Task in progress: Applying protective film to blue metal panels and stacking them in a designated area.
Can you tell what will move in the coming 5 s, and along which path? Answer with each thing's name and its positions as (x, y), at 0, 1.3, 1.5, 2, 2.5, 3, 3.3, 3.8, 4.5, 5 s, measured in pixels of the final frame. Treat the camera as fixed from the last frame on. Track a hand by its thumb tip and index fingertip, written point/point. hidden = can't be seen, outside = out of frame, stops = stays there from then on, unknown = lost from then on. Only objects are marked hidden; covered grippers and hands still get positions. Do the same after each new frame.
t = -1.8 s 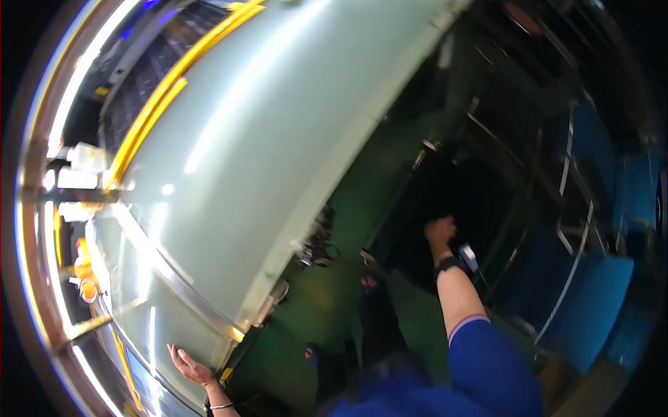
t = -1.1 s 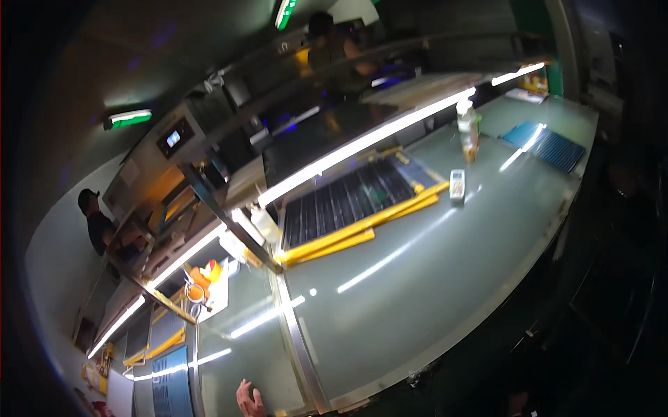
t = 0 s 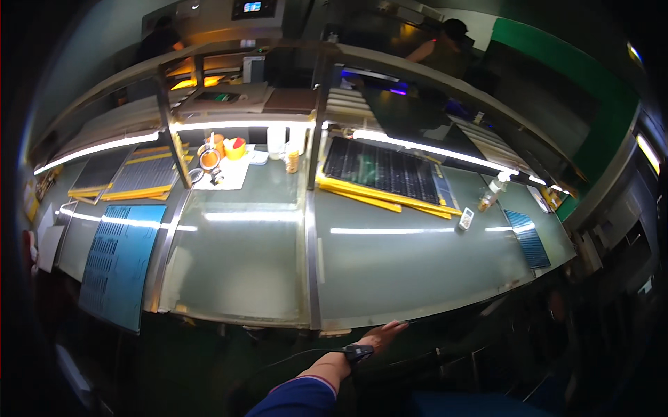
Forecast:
blue metal panel: hidden (500, 220) (493, 239) (459, 244) (416, 232) (399, 165) (338, 214) (389, 248) (522, 394) (522, 394)
blue metal panel: (120, 263) (120, 263) (340, 164) (292, 202) (237, 230) (397, 337) stops
clear film with black printed pattern: (118, 263) (118, 263) (336, 164) (289, 202) (234, 230) (392, 333) stops
left hand: (386, 338)/(397, 327) (346, 245)/(346, 245) (365, 254)/(365, 258) (323, 289)/(325, 293) (280, 314)/(284, 318) (304, 227)/(323, 231) (276, 301)/(283, 305) (307, 305)/(311, 311) (342, 342)/(339, 339) (358, 373)/(360, 364)
right hand: outside (510, 273)/(510, 269) (487, 294)/(484, 291) (460, 308)/(458, 307) (433, 295)/(429, 294) (420, 238)/(416, 237) (382, 275)/(377, 275) (416, 306)/(412, 311) (424, 367)/(418, 373) (397, 362)/(398, 360)

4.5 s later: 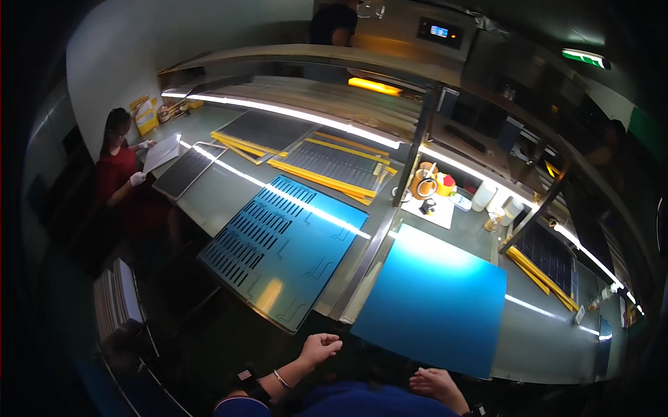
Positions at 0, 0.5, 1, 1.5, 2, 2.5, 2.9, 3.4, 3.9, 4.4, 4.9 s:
clear film with black printed pattern: (282, 248) (282, 248) (282, 248) (282, 248) (282, 248) (396, 331) (398, 330) (426, 291) (409, 320) (425, 296) (416, 313)
left hand: (341, 342)/(338, 340) (357, 373)/(359, 364) outside/(361, 412) outside/(369, 412) outside (358, 407)/(361, 407) outside (414, 385)/(415, 368) (426, 381)/(433, 363) stops
right hand: (423, 367)/(417, 374) (396, 363)/(397, 360) (395, 386)/(396, 375) (400, 393)/(403, 379) (402, 404)/(402, 386) (394, 411)/(391, 386) (399, 388)/(395, 382) (468, 336)/(466, 329) (421, 368)/(422, 368) (445, 340)/(443, 332) (444, 345)/(440, 333)

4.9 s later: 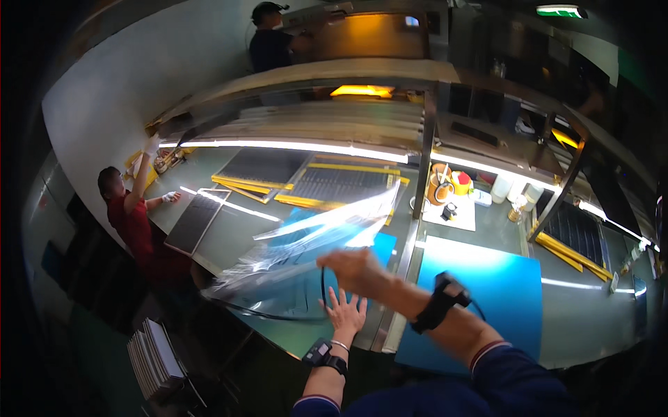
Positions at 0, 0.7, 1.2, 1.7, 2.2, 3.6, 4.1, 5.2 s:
clear film with black printed pattern: (303, 255) (388, 319) (407, 331) (477, 313) (474, 314) (481, 311) (479, 308) (476, 308)
left hand: (364, 303)/(356, 289) (307, 380)/(342, 374) (305, 374)/(305, 365) (397, 345)/(403, 325) (396, 355)/(413, 331) (384, 366)/(402, 334) (384, 368)/(402, 335) (424, 348)/(424, 326)
right hand: (335, 271)/(322, 264) (388, 390)/(380, 384) (468, 384)/(485, 375) (531, 353)/(533, 348) (536, 347)/(539, 340) (534, 274)/(536, 265) (533, 269)/(529, 262) (527, 271)/(532, 261)

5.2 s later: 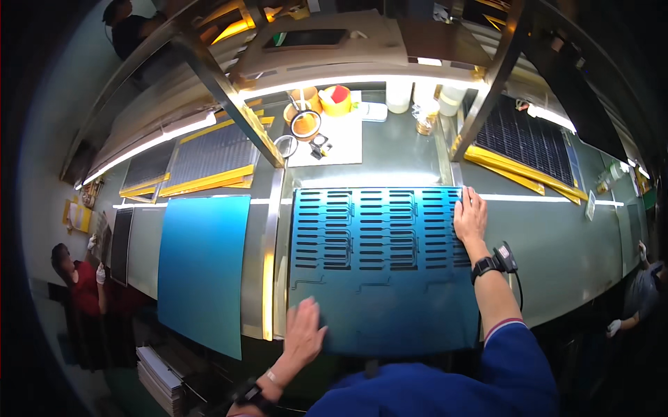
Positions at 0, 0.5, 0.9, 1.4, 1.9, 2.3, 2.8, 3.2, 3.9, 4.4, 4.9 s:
blue metal panel: (381, 269) (381, 269) (381, 269) (381, 269) (381, 269) (381, 269) (381, 269) (381, 269) (386, 265) (412, 309) (403, 260)
clear film with black printed pattern: (381, 266) (381, 266) (381, 266) (381, 266) (381, 266) (381, 266) (381, 266) (381, 266) (386, 269) (406, 328) hidden
left hand: (321, 327)/(314, 303) (324, 203)/(307, 186) (318, 198)/(306, 186) (310, 198)/(304, 190) (317, 176)/(308, 172) (337, 150)/(324, 145) (317, 222)/(294, 201) (302, 290)/(285, 269) (291, 327)/(297, 334) (276, 339)/(277, 325) (305, 347)/(296, 354)
right hand: (459, 203)/(466, 187) (461, 227)/(477, 203) (469, 351)/(492, 312) (471, 348)/(493, 312) (468, 350)/(480, 315) (467, 349)/(478, 315) (457, 216)/(470, 196) (461, 291)/(480, 271) (388, 360)/(389, 340) (448, 394)/(450, 393) (456, 232)/(464, 188)

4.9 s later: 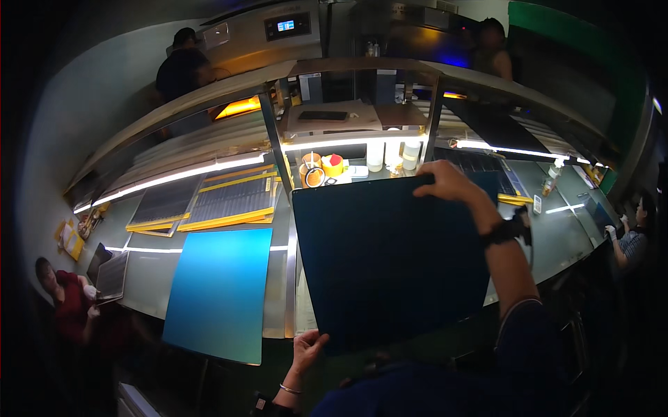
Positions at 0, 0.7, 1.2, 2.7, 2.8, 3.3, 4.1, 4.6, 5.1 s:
blue metal panel: (395, 255) (382, 276) (394, 270) stops
blue metal panel: (217, 294) (217, 294) (221, 293) (292, 313) (292, 314) (290, 318) (287, 317) (308, 309) (346, 321)
clear film with black printed pattern: hidden hidden hidden (294, 316) (293, 317) (289, 321) (284, 315) (300, 299) (322, 311)
left hand: (328, 336)/(320, 345) (310, 311)/(312, 313) (213, 351)/(222, 351) (274, 385)/(278, 374) (293, 401)/(283, 370) (356, 375)/(344, 363) (331, 340)/(326, 342) (305, 325)/(304, 328) (337, 288)/(338, 291)
right hand: (418, 194)/(417, 176) (418, 317)/(420, 297) (409, 320)/(412, 301) (354, 322)/(355, 327) (350, 325)/(350, 330) (342, 341)/(338, 350) (341, 310)/(338, 310) (352, 296)/(352, 295) (395, 299)/(393, 299)

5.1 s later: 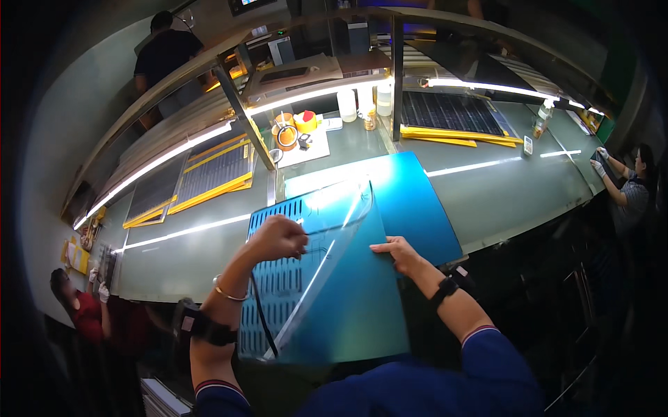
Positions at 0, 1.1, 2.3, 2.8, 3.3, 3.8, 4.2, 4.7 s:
blue metal panel: (329, 276) (531, 288) (537, 311) (531, 309) (534, 302) (535, 294) hidden hidden
clear film with black printed pattern: (292, 266) (263, 265) (324, 268) (337, 268) (348, 264) (359, 264) (340, 220) (378, 247)
left hand: (304, 241)/(306, 244) (189, 305)/(191, 313) (294, 260)/(292, 263) (310, 252)/(308, 252) (323, 246)/(320, 244) (331, 245)/(329, 242) (327, 271)/(325, 264) (314, 333)/(319, 326)
right hand: (372, 248)/(371, 249) (597, 310)/(595, 302) (533, 313)/(532, 317) (526, 311)/(527, 311) (530, 305)/(529, 307) (527, 296)/(531, 298) (510, 308)/(507, 314) (481, 250)/(449, 264)

